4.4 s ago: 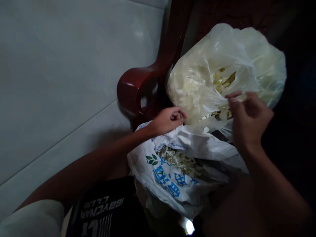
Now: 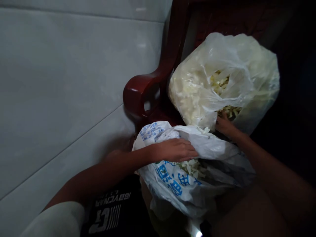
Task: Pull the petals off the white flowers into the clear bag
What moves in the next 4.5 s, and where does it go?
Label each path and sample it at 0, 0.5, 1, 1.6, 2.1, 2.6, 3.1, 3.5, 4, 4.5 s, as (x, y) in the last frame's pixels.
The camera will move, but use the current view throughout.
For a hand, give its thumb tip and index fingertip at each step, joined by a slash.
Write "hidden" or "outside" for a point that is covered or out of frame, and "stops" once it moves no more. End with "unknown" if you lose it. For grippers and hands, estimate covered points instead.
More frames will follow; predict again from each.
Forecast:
white flower with yellow centre: hidden (220, 114) (211, 118) (195, 127) (195, 131) (195, 129) (191, 122) (192, 126) (191, 133) (191, 129)
left hand: (192, 159)/(200, 159) (190, 148)/(196, 146) (185, 125)/(189, 119) (193, 125)/(194, 132) (196, 129)/(195, 139) (195, 130)/(195, 132) (191, 126)/(191, 128) (191, 128)/(191, 129) (190, 128)/(192, 134) (192, 128)/(195, 128)
right hand: (215, 120)/(212, 115) (222, 108)/(224, 109) unknown

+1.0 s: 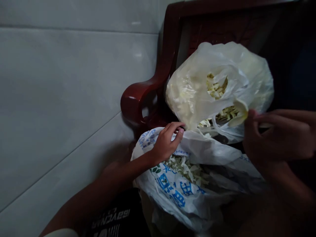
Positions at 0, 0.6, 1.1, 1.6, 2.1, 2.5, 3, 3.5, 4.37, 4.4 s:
white flower with yellow centre: (210, 123) (195, 133) (195, 137) (195, 135) (190, 127) (191, 131) (191, 138) (190, 135) (183, 123) (183, 123)
left hand: (184, 131)/(188, 125) (192, 131)/(194, 138) (196, 135)/(196, 145) (194, 135)/(195, 138) (190, 132)/(191, 133) (191, 133)/(191, 135) (189, 134)/(192, 140) (191, 133)/(195, 134) (179, 124)/(177, 127) (178, 122)/(176, 126)

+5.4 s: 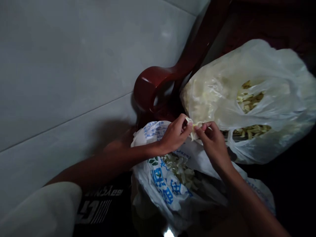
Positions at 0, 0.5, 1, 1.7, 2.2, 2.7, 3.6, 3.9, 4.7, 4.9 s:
white flower with yellow centre: (194, 128) (193, 129) (203, 130) (190, 129) (208, 137) (213, 136) (212, 138) (207, 138) (196, 126) (189, 120)
left hand: (193, 125)/(191, 126) (200, 123)/(199, 124) (204, 129)/(208, 125) (198, 127)/(197, 121) (208, 132)/(213, 129) (210, 133)/(211, 129) (211, 134)/(213, 136) (211, 137)/(210, 133) (191, 123)/(190, 124) (183, 119)/(182, 121)

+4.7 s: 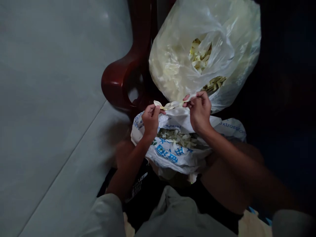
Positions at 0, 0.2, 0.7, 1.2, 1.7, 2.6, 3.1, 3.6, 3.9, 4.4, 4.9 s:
white flower with yellow centre: (163, 107) (158, 104) (160, 116) (164, 116) (170, 120) (175, 119) (178, 126) (178, 126) (176, 126) (164, 118) (169, 123)
left hand: (159, 106)/(160, 106) (153, 105)/(154, 107) (158, 111)/(157, 112) (163, 111)/(162, 111) (170, 114)/(168, 115) (176, 119)/(174, 115) (179, 126)/(174, 124) (177, 126)/(176, 125) (176, 126)/(177, 126) (163, 115)/(161, 117) (165, 118)/(165, 119)
right hand: (192, 97)/(193, 99) (210, 93)/(207, 95) (181, 132)/(176, 128) (179, 135)/(175, 133) (179, 116)/(176, 113) (176, 114)/(174, 110) (178, 123)/(175, 119) (178, 123)/(180, 115) (178, 124)/(177, 123) (184, 118)/(186, 119) (187, 119)/(188, 119)

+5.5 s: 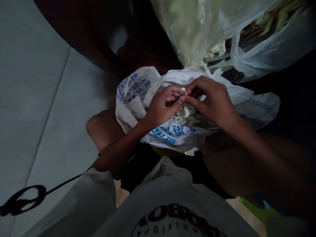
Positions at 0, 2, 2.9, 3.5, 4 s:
white flower with yellow centre: (185, 103) (165, 96) (182, 99) (180, 103) (157, 86)
left hand: (185, 102)/(184, 95) (161, 84)/(159, 84) (181, 104)/(182, 93) (176, 97)/(176, 95) (149, 76)/(148, 78)
right hand: (182, 100)/(185, 97) (210, 90)/(209, 83) (181, 99)/(181, 96) (190, 90)/(189, 94) (210, 91)/(205, 84)

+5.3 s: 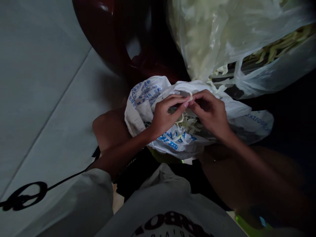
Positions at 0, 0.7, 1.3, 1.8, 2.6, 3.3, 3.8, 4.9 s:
white flower with yellow centre: (188, 104) (168, 94) (189, 107) (183, 104) (189, 112) (188, 109) (162, 86) (187, 108)
left hand: (189, 107)/(193, 100) (165, 87)/(165, 83) (188, 109)/(192, 96) (181, 98)/(184, 95) (188, 106)/(190, 101) (187, 103)/(189, 101) (158, 81)/(160, 85) (186, 100)/(188, 98)
right hand: (191, 104)/(190, 102) (202, 104)/(204, 106) (189, 103)/(192, 100) (194, 102)/(194, 101) (187, 109)/(190, 106) (189, 106)/(189, 103) (247, 87)/(241, 84) (191, 103)/(189, 100)

